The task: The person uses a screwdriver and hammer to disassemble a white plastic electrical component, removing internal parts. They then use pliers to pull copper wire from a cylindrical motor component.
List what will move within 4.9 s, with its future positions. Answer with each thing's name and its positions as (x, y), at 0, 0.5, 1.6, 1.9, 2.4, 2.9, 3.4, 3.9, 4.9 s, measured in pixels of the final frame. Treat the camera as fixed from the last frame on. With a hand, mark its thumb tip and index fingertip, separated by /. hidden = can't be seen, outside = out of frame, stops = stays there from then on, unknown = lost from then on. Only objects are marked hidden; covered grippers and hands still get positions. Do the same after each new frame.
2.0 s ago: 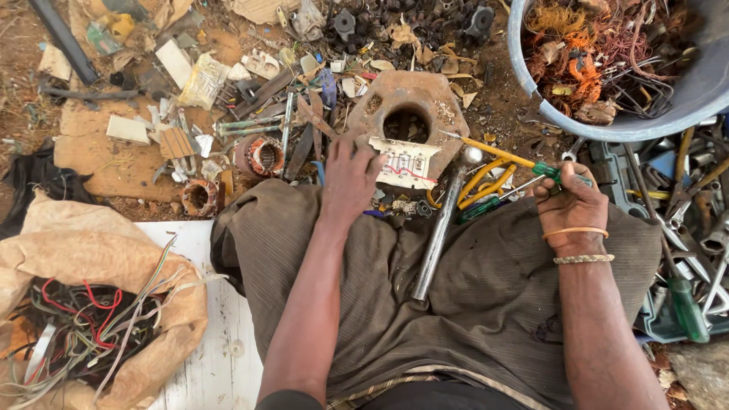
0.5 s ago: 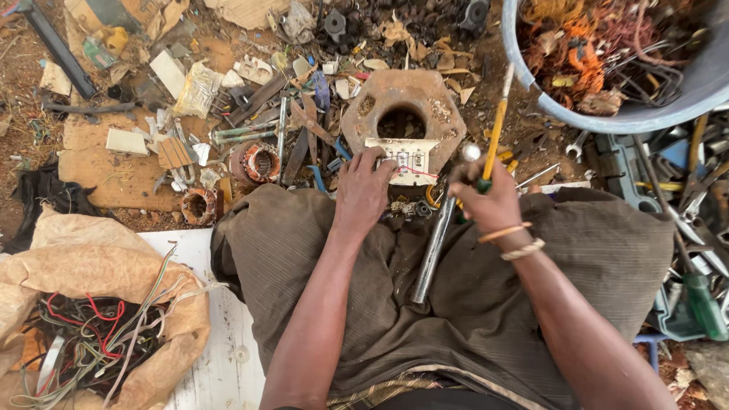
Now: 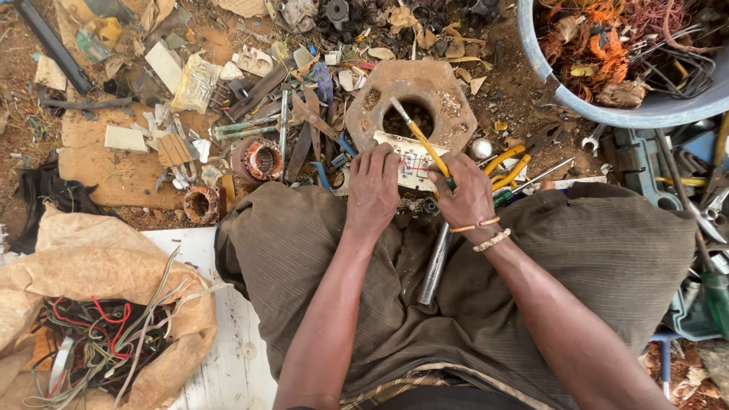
white plastic switch plate: (411, 162) (418, 163) (409, 173) (397, 162) (396, 170) (409, 176) (408, 178) (407, 176) (406, 169)
green-handled screwdriver with yellow shaft: (432, 151) (436, 152) (424, 161) (389, 168) (411, 161) (422, 172) (428, 166) (408, 184) (409, 183)
left hand: (399, 164)/(395, 157) (403, 168)/(401, 159) (390, 181)/(381, 154) (387, 176)/(381, 159) (386, 177)/(378, 155) (405, 183)/(406, 169) (396, 179)/(387, 175) (394, 181)/(386, 174) (392, 185)/(391, 176)
right hand: (430, 175)/(435, 166) (439, 177)/(447, 171) (421, 191)/(441, 187) (402, 183)/(413, 170) (409, 181)/(415, 171) (418, 201)/(429, 193) (425, 198)/(434, 193) (417, 205)/(422, 190) (409, 192)/(416, 190)

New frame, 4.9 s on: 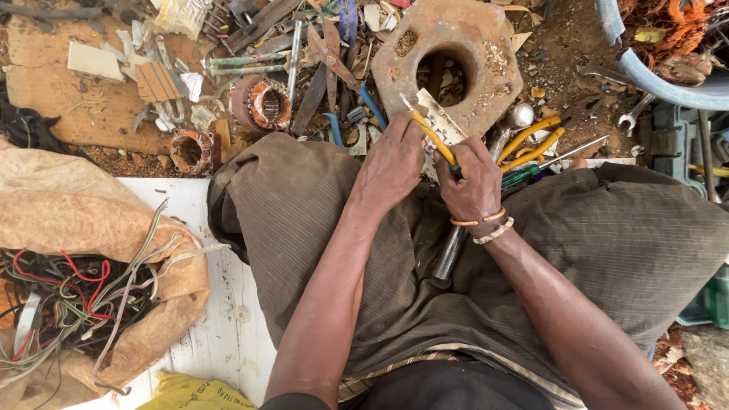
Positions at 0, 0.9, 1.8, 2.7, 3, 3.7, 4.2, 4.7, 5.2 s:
white plastic switch plate: (437, 128) (433, 131) (430, 126) (450, 120) (450, 120) (455, 121) stops
green-handled screwdriver with yellow shaft: (439, 143) (432, 131) (435, 127) (553, 93) (569, 118) (527, 106) (574, 144) (523, 118) (514, 122)
short red wire: hidden hidden (381, 103) (101, 295) hidden hidden hidden hidden hidden
left hand: (418, 145)/(418, 134) (415, 143)/(420, 131) (356, 112)/(354, 111) (100, 314)/(82, 309) (400, 129)/(387, 106) (446, 135)/(445, 127) (440, 133)/(453, 99) (436, 135)/(468, 123) (438, 134)/(465, 126)
right hand: (437, 155)/(446, 152) (426, 170)/(449, 125) (421, 163)/(454, 118) (517, 121)/(529, 115) (547, 155)/(563, 130) (515, 147)/(536, 122) (611, 134)/(682, 114) (545, 114)/(624, 90) (527, 127)/(615, 88)

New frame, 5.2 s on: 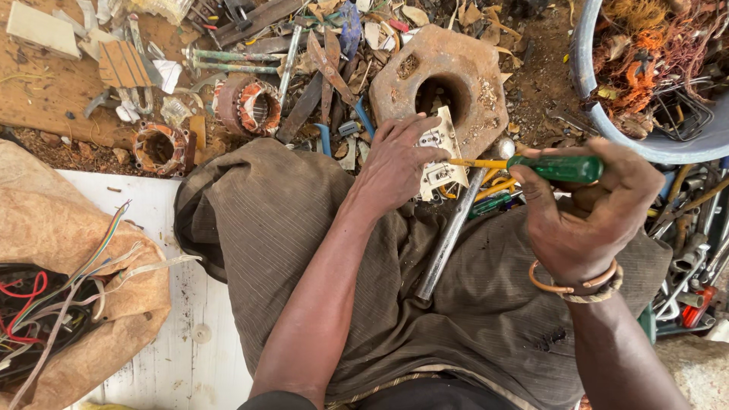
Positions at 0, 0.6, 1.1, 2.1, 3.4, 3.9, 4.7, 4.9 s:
green-handled screwdriver with yellow shaft: (509, 165) (673, 59) (576, 155) (512, 166) (509, 166) (499, 167) (500, 160) (491, 158)
left hand: (419, 162)/(445, 158) (429, 170)/(433, 128) (427, 163)/(435, 114) (426, 168)/(448, 153) stops
right hand: (518, 170)/(600, 148) (637, 117)/(632, 93) (621, 162)/(675, 147) (532, 179)/(574, 168) (536, 195)/(545, 162) (525, 194)/(524, 158) (528, 180)/(529, 161) (509, 174)/(510, 150)

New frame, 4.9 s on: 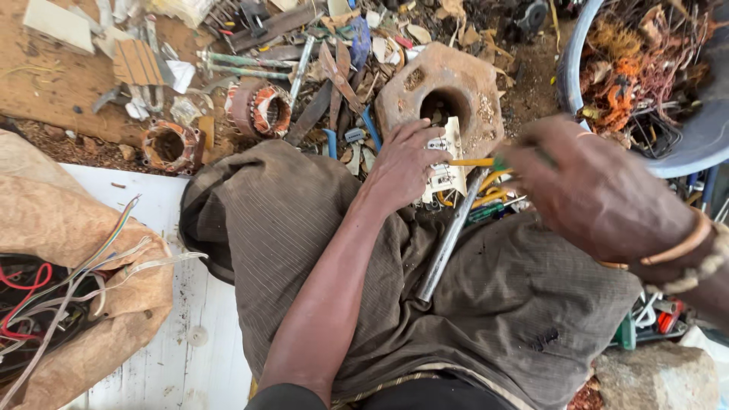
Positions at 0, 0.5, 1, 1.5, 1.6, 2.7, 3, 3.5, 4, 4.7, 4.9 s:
white plastic switch plate: (443, 161) (440, 161) (441, 163) (442, 162) (442, 162) (430, 168) (426, 169) (429, 169) (421, 178) (462, 178) (460, 176)
green-handled screwdriver with yellow shaft: (497, 163) (515, 150) (498, 154) (529, 162) (538, 171) (473, 178) (470, 181) (470, 183) (466, 230) (514, 219) (516, 215)
left hand: (430, 174)/(448, 161) (435, 186)/(442, 150) (434, 184)/(439, 154) (435, 168)/(436, 158) (434, 167)/(435, 159) (423, 155)/(428, 143) (416, 152)/(415, 144) (430, 173)/(435, 144) (377, 144)/(427, 141) outside (209, 331)/(178, 306)
right hand: (514, 177)/(514, 156) (486, 145)/(515, 127) (475, 161)/(488, 143) (493, 158)/(500, 149) (505, 165)/(517, 156) (447, 182)/(451, 179) (446, 182)/(450, 182) (443, 183)/(452, 188) (453, 209)/(464, 201) (485, 209)/(492, 204) (484, 204)/(490, 199)

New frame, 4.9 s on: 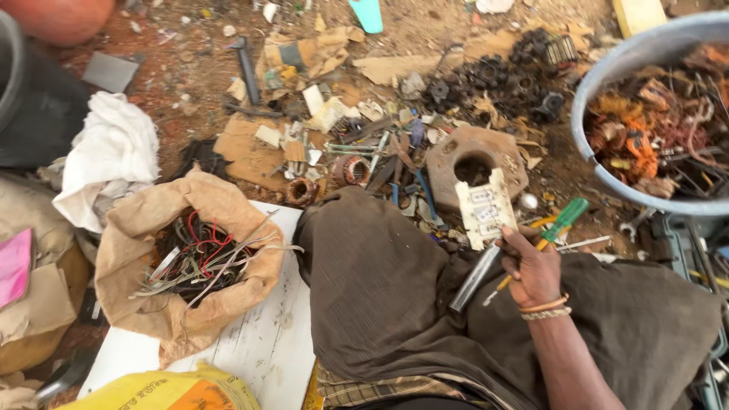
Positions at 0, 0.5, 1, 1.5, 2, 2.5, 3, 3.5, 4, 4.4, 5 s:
white plastic switch plate: (485, 210) (500, 214) (487, 216) (484, 216) (478, 212) (478, 210) (478, 209) (476, 211) (471, 212) stops
green-handled screwdriver with yellow shaft: (542, 244) (552, 255) (540, 253) (540, 252) (538, 245) (534, 243) (533, 243) (531, 245) (528, 244) (525, 243) (522, 247)
left hand: (286, 247)/(276, 232) (364, 265)/(360, 249) (388, 258)/(383, 242) (393, 231)/(387, 217) (372, 197)/(361, 179) (470, 220)/(465, 208) (473, 218)/(470, 203) (471, 224)/(465, 209) (461, 220)/(465, 207) (459, 219)/(470, 201) (427, 207)/(453, 216)
right hand: (509, 232)/(516, 230) (524, 237)/(532, 236) (507, 240)/(516, 237) (508, 241)/(514, 241) (502, 234)/(507, 233) (496, 235)/(503, 231) (497, 233)/(504, 229) (496, 232)/(502, 230) stops

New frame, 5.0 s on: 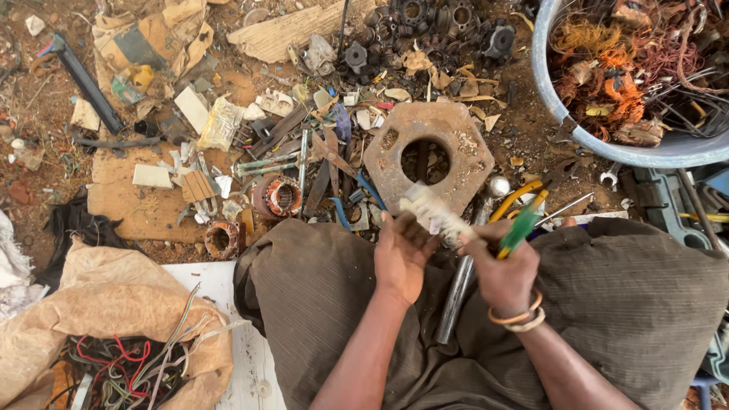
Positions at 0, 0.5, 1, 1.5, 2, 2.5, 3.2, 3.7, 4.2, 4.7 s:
white plastic switch plate: (436, 218) (449, 212) (452, 212) (453, 218) (436, 200) (436, 202) (441, 204) stops
green-handled screwdriver with yellow shaft: (506, 248) (525, 235) (525, 235) (530, 239) (531, 195) (467, 195) (468, 177) (426, 187) (398, 177) (456, 185)
left hand: (384, 215)/(417, 215) (414, 221)/(418, 211) (397, 217)/(399, 204) (443, 138)/(430, 109) (421, 200)/(411, 179) (417, 207)/(419, 176) (412, 213)/(434, 191) (415, 211)/(431, 187) (413, 213)/(429, 193) (418, 207)/(433, 186)
right hand: (468, 236)/(474, 232) (486, 227)/(490, 222) (491, 223)/(492, 219) (491, 231)/(491, 224) (515, 190)/(521, 179) (462, 186)/(500, 156) (453, 174)/(511, 155) (473, 159)/(463, 176) (407, 142)/(417, 153) (497, 197)/(527, 182)

